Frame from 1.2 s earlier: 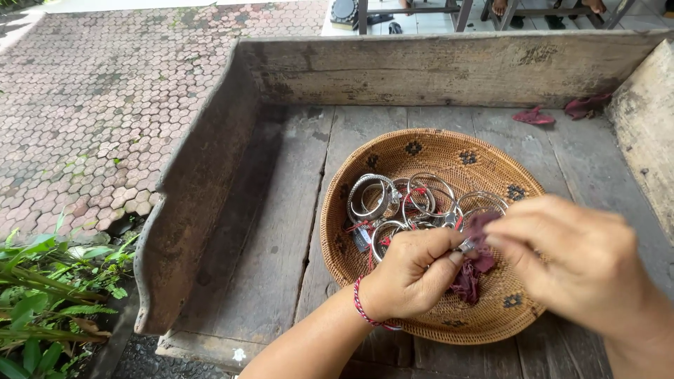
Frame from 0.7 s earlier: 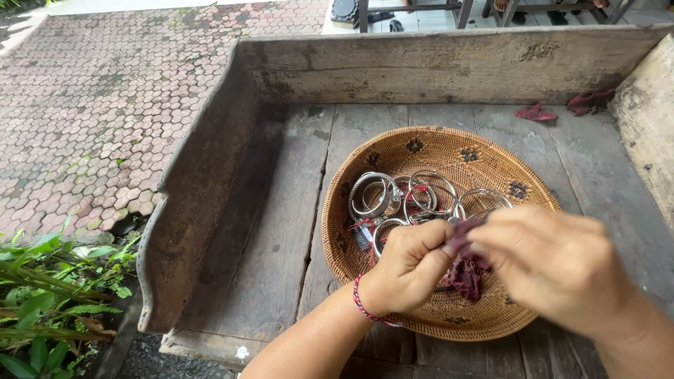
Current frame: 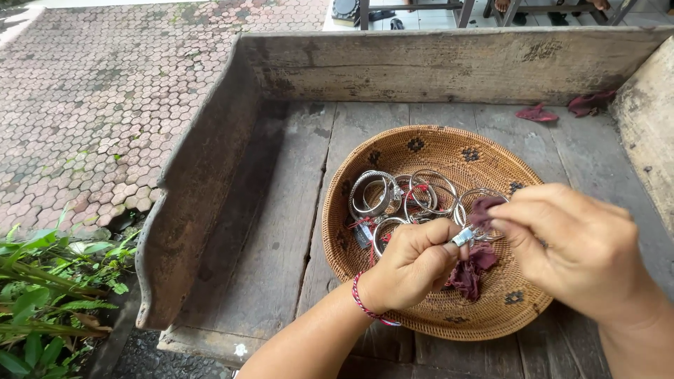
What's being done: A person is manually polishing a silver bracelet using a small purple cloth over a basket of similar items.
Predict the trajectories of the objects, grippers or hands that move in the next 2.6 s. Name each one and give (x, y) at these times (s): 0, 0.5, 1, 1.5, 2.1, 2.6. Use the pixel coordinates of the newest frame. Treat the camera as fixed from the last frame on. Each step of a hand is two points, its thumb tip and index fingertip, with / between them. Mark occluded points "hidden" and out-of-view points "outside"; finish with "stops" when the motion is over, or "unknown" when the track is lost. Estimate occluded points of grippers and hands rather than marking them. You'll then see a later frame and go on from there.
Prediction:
silver bracelet: (463, 237) (470, 243) (477, 249) hidden hidden (476, 249)
small purple cloth: (484, 212) (468, 238) (492, 219) (464, 251) (465, 250) (492, 217)
left hand: (456, 245)/(461, 259) (456, 248)/(465, 253) (464, 258)/(470, 265) (465, 265)/(476, 258) (467, 264)/(481, 254) (468, 260)/(488, 262)
right hand: (496, 216)/(495, 212) (480, 247)/(474, 238) (507, 221)/(505, 217) (493, 255)/(470, 254) (482, 256)/(473, 252) (507, 221)/(504, 215)

